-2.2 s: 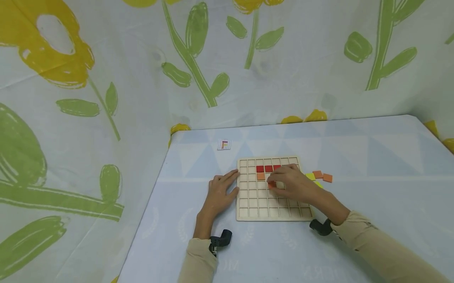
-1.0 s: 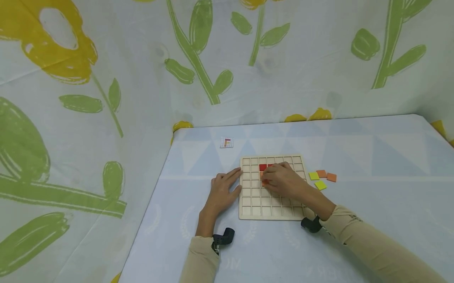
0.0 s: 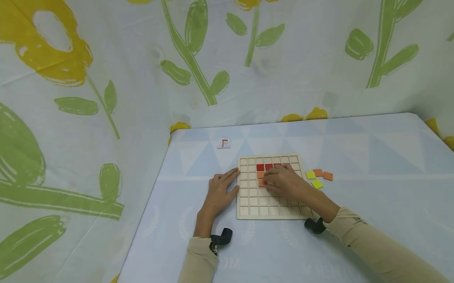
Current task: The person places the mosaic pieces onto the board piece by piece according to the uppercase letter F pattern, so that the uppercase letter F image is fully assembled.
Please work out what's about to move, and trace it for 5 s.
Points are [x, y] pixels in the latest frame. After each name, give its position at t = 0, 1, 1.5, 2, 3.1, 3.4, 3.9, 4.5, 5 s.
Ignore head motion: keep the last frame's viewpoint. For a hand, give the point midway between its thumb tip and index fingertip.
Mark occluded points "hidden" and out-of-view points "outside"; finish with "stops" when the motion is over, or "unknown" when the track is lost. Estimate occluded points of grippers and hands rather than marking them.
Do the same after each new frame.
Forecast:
orange square mosaic tile: [328, 176] [328, 176] [328, 176] [328, 176] [327, 175] [321, 176] [308, 182] [294, 188] [287, 189]
right hand: [263, 187] [295, 179] [314, 179] [325, 177] [328, 179] [321, 180] [307, 186] [294, 192] [287, 193]

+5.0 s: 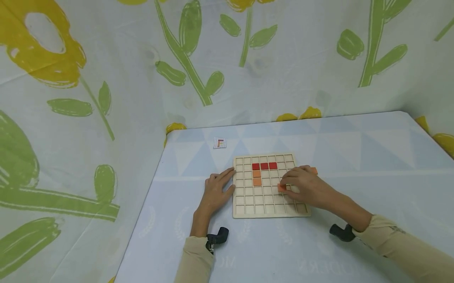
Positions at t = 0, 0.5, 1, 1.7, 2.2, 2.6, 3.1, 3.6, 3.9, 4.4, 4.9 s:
orange square mosaic tile: [282, 188] [275, 188] [268, 189] [261, 190] stops
right hand: [282, 191] [275, 191] [268, 192] [260, 192] [258, 193] [259, 194] [266, 191] [278, 185] [286, 183] [299, 176] [309, 173]

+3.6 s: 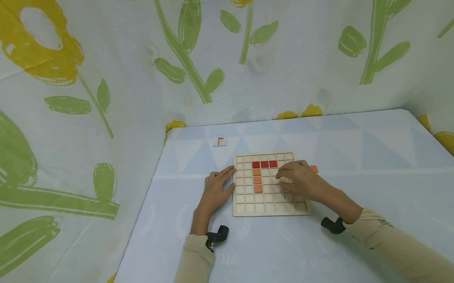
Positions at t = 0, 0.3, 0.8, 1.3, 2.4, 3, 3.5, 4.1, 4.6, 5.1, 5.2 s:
orange square mosaic tile: [314, 168] [314, 168] [314, 168] [314, 168] [315, 169] [306, 173] [295, 181] [284, 189] [273, 197] [264, 198] [262, 198]
right hand: [278, 184] [286, 181] [300, 174] [309, 171] [314, 172] [304, 178] [294, 185] [282, 194] [272, 200] [262, 201] [261, 201]

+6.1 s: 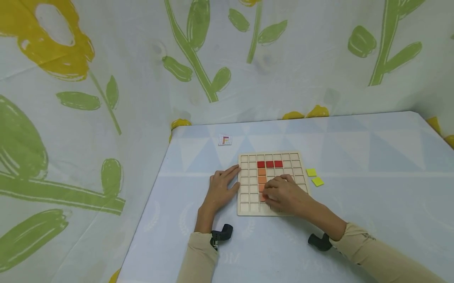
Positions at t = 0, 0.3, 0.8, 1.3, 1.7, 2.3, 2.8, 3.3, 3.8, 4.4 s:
yellow square mosaic tile: [318, 182] [318, 182] [318, 182] [318, 182] [318, 182] [318, 182] [317, 182] [312, 180] [303, 180] [294, 180]
right hand: [264, 201] [266, 201] [281, 193] [301, 184] [311, 181] [317, 185] [318, 184] [314, 182] [304, 183] [294, 183]

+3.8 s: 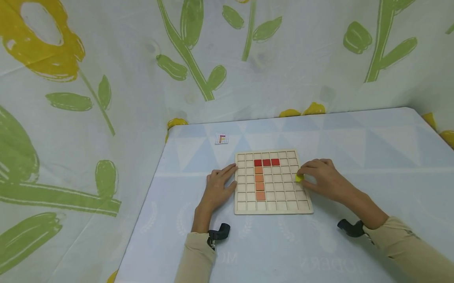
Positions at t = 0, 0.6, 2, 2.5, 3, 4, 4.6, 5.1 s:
yellow square mosaic tile: [299, 178] [290, 178] [271, 178] stops
right hand: [300, 181] [291, 181] [271, 180] [267, 180] [273, 179] [297, 174] [304, 173] [307, 172]

